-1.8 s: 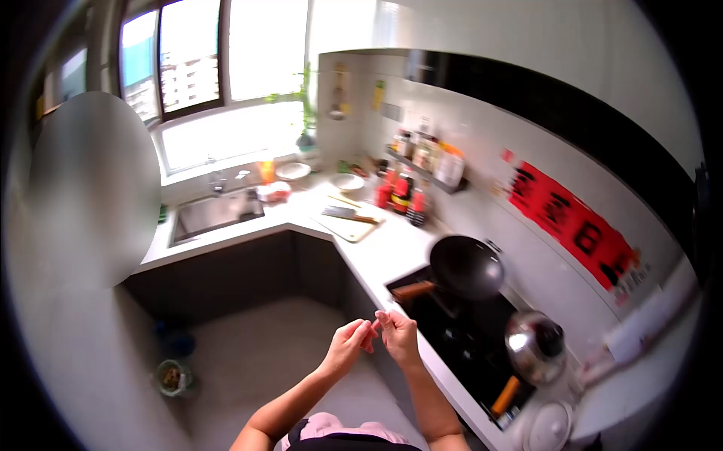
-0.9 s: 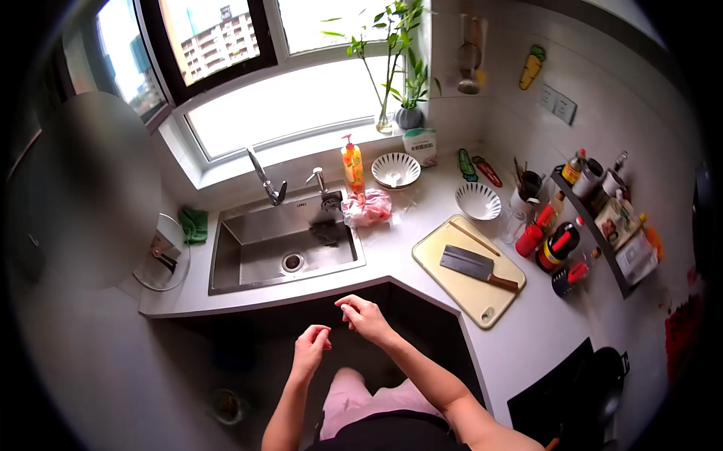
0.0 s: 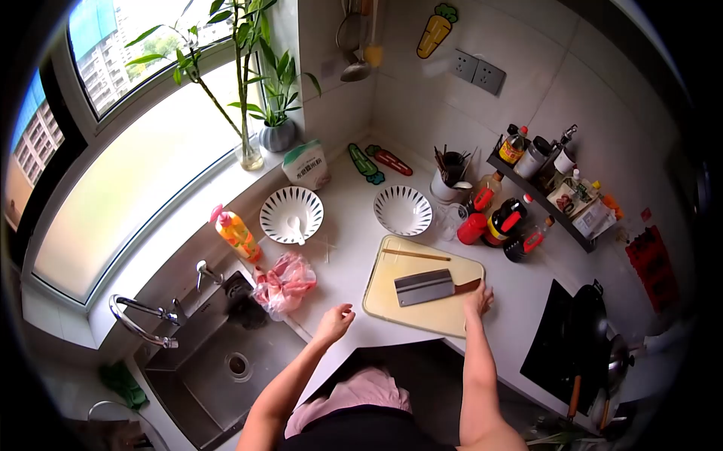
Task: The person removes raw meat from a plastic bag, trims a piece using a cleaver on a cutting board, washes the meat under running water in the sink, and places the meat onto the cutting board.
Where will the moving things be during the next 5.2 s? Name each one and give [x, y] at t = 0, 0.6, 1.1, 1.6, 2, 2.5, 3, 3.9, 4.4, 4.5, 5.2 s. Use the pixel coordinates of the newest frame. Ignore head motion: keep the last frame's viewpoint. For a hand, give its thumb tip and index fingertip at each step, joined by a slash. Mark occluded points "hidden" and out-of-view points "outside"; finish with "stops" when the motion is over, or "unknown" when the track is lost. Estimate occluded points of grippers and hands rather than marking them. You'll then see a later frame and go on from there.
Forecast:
cream cutting board: [423, 286] [400, 289] [388, 282] stops
small scrap of red meat: hidden hidden hidden hidden hidden [247, 315] [264, 315] [265, 346] [259, 356] stops
left hand: [353, 313]/[349, 306] [348, 309]/[338, 300] [283, 297]/[270, 292] [277, 303]/[273, 305] [277, 285]/[262, 277] [238, 312]/[239, 307] [267, 319]/[266, 311] [271, 345]/[265, 343] [256, 325]/[253, 324] [254, 304]/[253, 304] [287, 307]/[271, 288]
right hand: [474, 291]/[485, 281] [459, 287]/[460, 282] [346, 263]/[342, 260] [298, 290]/[290, 277] [292, 292]/[286, 279] [287, 284]/[289, 276] [282, 278]/[284, 272] [287, 291]/[280, 286] [284, 291]/[280, 286] [282, 290]/[279, 285] [282, 284]/[280, 290]

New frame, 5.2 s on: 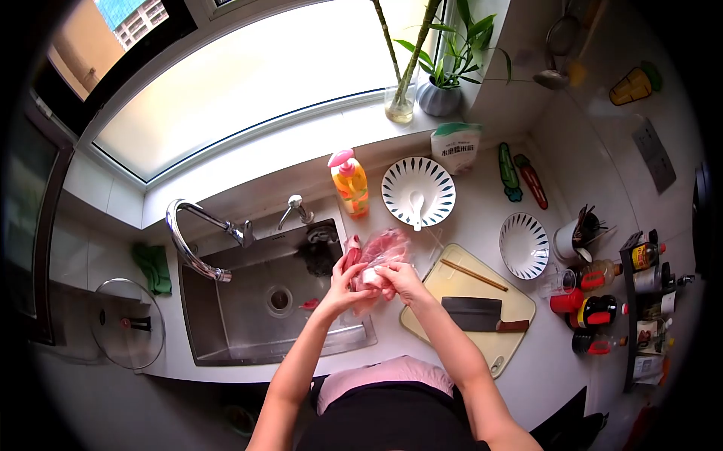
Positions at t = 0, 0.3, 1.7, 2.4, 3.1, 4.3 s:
clear plastic bag: [382, 259] [379, 266] [402, 250] [414, 259] [402, 256] [402, 256]
long streaky pork strip: [352, 255] [335, 262] [313, 234] [272, 277] [259, 299] [276, 317]
pale fatty pork strip: hidden [365, 293] [346, 273] [278, 321] [289, 293] [264, 299]
left hand: [370, 292]/[364, 263] [350, 269]/[348, 266] [295, 241]/[303, 238] [234, 304]/[229, 303] [246, 291]/[256, 291] [245, 309]/[257, 300]
right hand: [378, 268]/[372, 270] [389, 257]/[381, 254] [436, 270]/[437, 252] [359, 282]/[352, 276] [281, 321]/[279, 295] [277, 287]/[275, 288]

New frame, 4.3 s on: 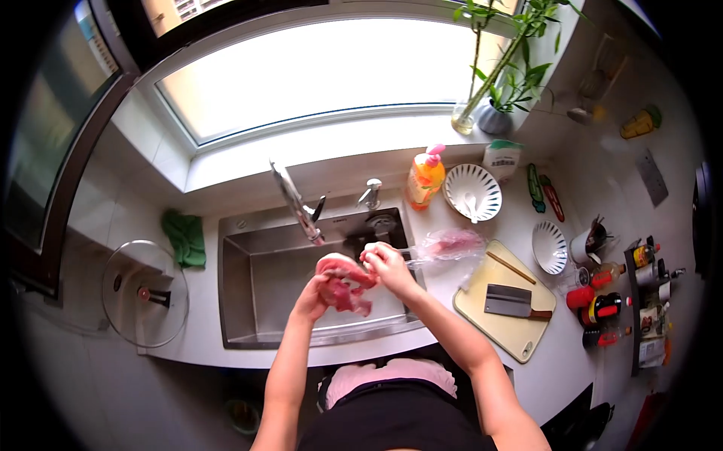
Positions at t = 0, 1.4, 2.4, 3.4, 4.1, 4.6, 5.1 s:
clear plastic bag: [451, 250] [451, 250] [451, 250] [463, 245] [452, 268] [447, 270] [444, 268]
pale fatty pork strip: [350, 267] [454, 264] [488, 269] [472, 252] [473, 261] [472, 258] [465, 263]
left hand: [326, 278]/[338, 270] [430, 268]/[449, 276] [439, 257]/[445, 246] [466, 252]/[472, 247] [449, 263]/[442, 249] [432, 277]/[435, 263] [443, 272]/[446, 250]
right hand: [368, 255]/[364, 257] [514, 253]/[489, 238] [506, 261]/[494, 245] [486, 237]/[497, 236] [485, 258]/[504, 250] [482, 256]/[481, 252] [472, 249]/[469, 242]

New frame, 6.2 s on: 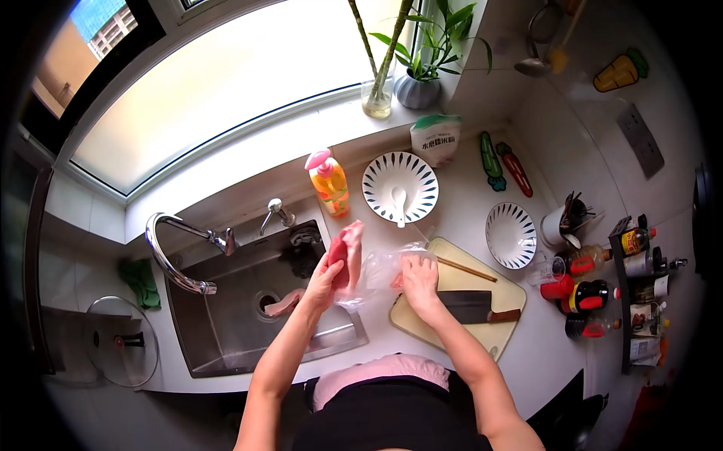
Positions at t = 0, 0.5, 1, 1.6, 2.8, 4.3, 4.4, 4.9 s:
long streaky pork strip: [286, 302] [286, 302] [286, 302] [286, 302] [297, 308] [293, 316] stops
thick red pork slab with fat: [346, 258] [303, 255] [353, 287] [345, 301] [320, 296] [381, 307] [376, 296] [370, 278]
left hand: [342, 261]/[343, 246] [304, 252]/[316, 239] [350, 288]/[341, 280] [336, 290]/[339, 285] [291, 306]/[292, 300] [351, 290]/[341, 270] [347, 292]/[341, 278] [329, 298]/[329, 291]
right hand: [404, 273]/[408, 260] [389, 286]/[392, 268] [361, 287]/[361, 272] [371, 292]/[362, 280] [350, 302]/[347, 295] [399, 308]/[392, 303] [391, 297]/[384, 290] [385, 293]/[397, 274]

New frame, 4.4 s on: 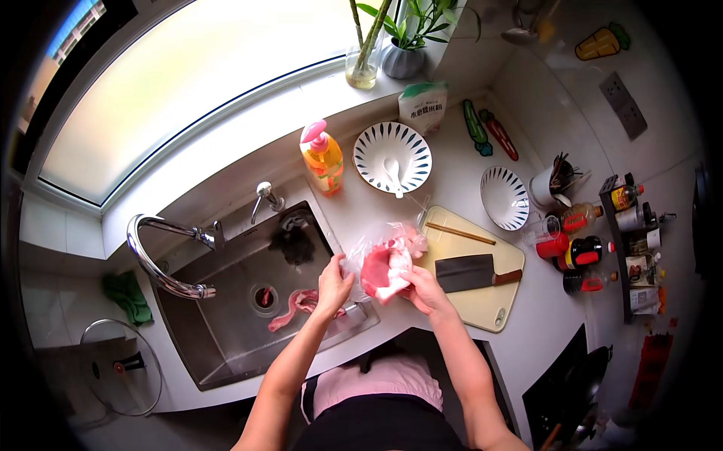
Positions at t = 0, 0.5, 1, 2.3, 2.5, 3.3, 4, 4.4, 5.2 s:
small scrap of red meat: [265, 298] [265, 298] [265, 298] [239, 298] [236, 296] [238, 294] [238, 296] [238, 297] [239, 287]
long streaky pork strip: [297, 306] [297, 306] [289, 303] [211, 346] stops
thick red pork slab with fat: [386, 272] [377, 253] stops
left hand: [353, 272]/[344, 258] [334, 281]/[332, 273] [276, 320]/[272, 318] [234, 301]/[237, 290] [229, 296]/[233, 286] [226, 286]/[231, 287] [232, 283]/[239, 288] [216, 278]/[242, 282] [227, 275]/[240, 289]
right hand: [402, 270]/[393, 265] [394, 267]/[403, 246] [317, 302]/[323, 307] [213, 227]/[214, 225] [214, 231]/[216, 229] [228, 276]/[223, 281] [233, 284]/[225, 279] [235, 286]/[229, 276] [237, 288]/[236, 278]

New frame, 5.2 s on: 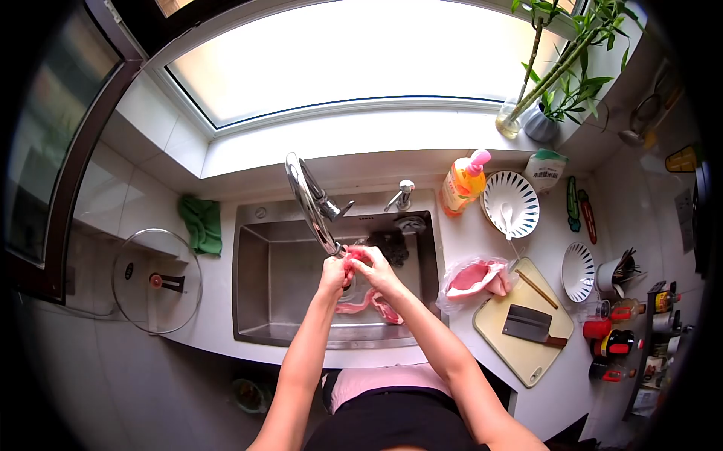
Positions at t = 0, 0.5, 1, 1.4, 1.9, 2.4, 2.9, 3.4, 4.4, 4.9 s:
cleaver with wooden handle: [532, 326] [532, 326] [532, 326] [532, 326] [532, 326] [532, 326] [532, 326] [532, 326] [548, 337] [562, 352]
small scrap of red meat: [352, 260] [350, 270] [352, 264] [358, 265] [352, 268] [359, 290] [374, 294] [429, 308] [501, 325] [501, 325]
left hand: [344, 245]/[352, 263] [346, 254]/[353, 260] [348, 249]/[355, 258] [352, 255]/[355, 247] [339, 248]/[347, 255] [353, 272]/[359, 268] [346, 271]/[355, 288] [366, 273]/[380, 280] [392, 294]/[399, 296] [354, 308]/[352, 303]
right hand: [352, 261]/[352, 251] [357, 262]/[355, 256] [375, 263]/[368, 259] [368, 277]/[370, 263] [362, 275]/[371, 260] [368, 303]/[367, 297] [377, 307]/[376, 303] [435, 320]/[441, 315] [549, 356]/[555, 351] [495, 346]/[494, 339]

